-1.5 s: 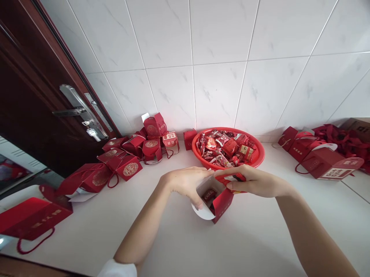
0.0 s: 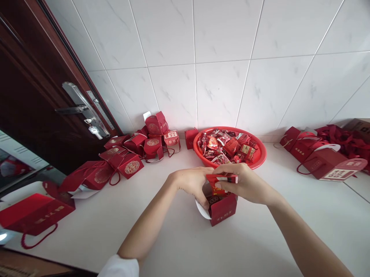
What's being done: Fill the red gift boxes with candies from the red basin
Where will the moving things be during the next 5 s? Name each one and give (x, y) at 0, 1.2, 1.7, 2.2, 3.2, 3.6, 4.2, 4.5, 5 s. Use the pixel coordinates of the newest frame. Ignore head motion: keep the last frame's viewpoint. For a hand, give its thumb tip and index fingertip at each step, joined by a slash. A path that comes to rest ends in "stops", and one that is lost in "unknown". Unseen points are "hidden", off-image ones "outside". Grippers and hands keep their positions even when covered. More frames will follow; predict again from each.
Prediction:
red gift box with round gold emblem: (220, 205) (214, 201) (213, 201) (214, 201) (214, 200) (214, 200) (213, 200) (215, 202) (223, 202)
red and yellow snack packet: (220, 185) (212, 193) (210, 193) (213, 197) hidden hidden hidden hidden hidden
left hand: (208, 212)/(224, 188) (207, 214)/(220, 172) (207, 215)/(219, 174) (207, 211)/(217, 179) (210, 212)/(211, 190) (204, 205)/(209, 188) (210, 196)/(205, 183) (215, 200)/(210, 185) (218, 207)/(225, 185)
right hand: (217, 183)/(210, 180) (225, 194)/(223, 195) (223, 196)/(219, 202) (228, 201)/(226, 200) (229, 188)/(231, 188) (226, 191)/(224, 186) (225, 190)/(228, 191) (226, 197)/(229, 200) (228, 193)/(233, 198)

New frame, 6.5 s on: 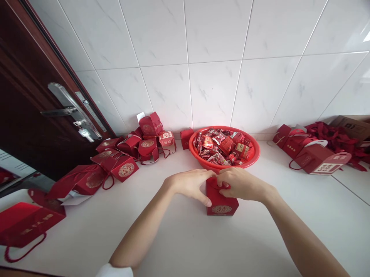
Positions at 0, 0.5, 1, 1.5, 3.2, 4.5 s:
red gift box with round gold emblem: (221, 198) (230, 194) (265, 191) (267, 190) (336, 175) (346, 177)
left hand: (212, 208)/(217, 182) (218, 215)/(223, 172) (214, 205)/(217, 169) (214, 201)/(217, 174) (212, 198)/(213, 176) (167, 144)/(166, 138)
right hand: (227, 190)/(232, 190) (240, 189)/(243, 186) (276, 183)/(278, 184) (264, 175)/(274, 176) (341, 165)/(356, 163) (213, 219)/(222, 230)

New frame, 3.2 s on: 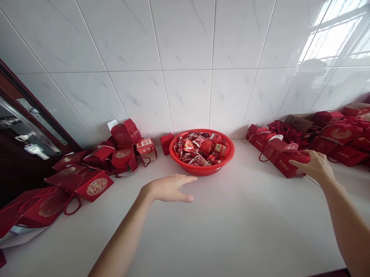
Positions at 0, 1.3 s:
left hand: (194, 201)/(196, 179) (147, 153)/(145, 146)
right hand: (293, 154)/(302, 151) (197, 221)/(206, 231)

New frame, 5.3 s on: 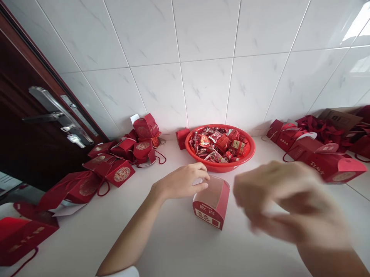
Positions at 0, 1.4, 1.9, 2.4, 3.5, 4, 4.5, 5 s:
arched red gift box with white label: (211, 202) (207, 195) (208, 191) stops
left hand: (206, 184)/(210, 187) (211, 211)/(200, 166) (213, 192)/(209, 171) (208, 153)/(209, 150) (214, 150)/(219, 155) (224, 164)/(228, 159) (229, 164)/(229, 163) (226, 145)/(227, 145)
right hand: (235, 218)/(227, 220) (224, 195)/(218, 175) (218, 154)/(222, 155) (216, 145)/(218, 150) (233, 136)/(237, 134) (231, 136)/(234, 134) (231, 137)/(235, 134) (235, 135)/(238, 135)

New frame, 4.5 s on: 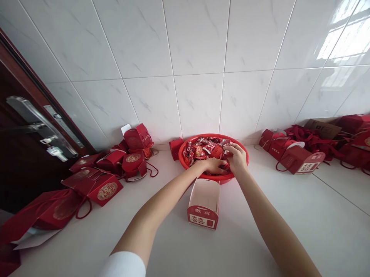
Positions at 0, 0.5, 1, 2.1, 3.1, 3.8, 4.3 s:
handful of wrapped candies: (227, 150) (229, 152) (226, 152) (226, 151) (217, 149) (225, 146) (226, 147)
left hand: (224, 175)/(223, 174) (220, 156)/(221, 155) (212, 147)/(208, 150) (213, 169)/(213, 168) (212, 143)/(212, 140) (207, 174)/(215, 171) (205, 156)/(211, 154)
right hand: (225, 148)/(228, 145) (229, 146)/(232, 146) (222, 146)/(227, 148) (224, 148)/(229, 146) (217, 147)/(217, 146) (224, 143)/(227, 145) (224, 143)/(227, 145)

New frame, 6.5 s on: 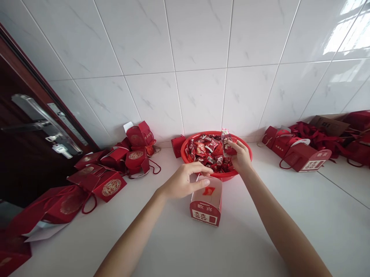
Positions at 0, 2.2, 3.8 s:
handful of wrapped candies: (228, 145) hidden (212, 158)
left hand: (210, 182)/(214, 176) (207, 173)/(208, 173) (207, 177)/(207, 172)

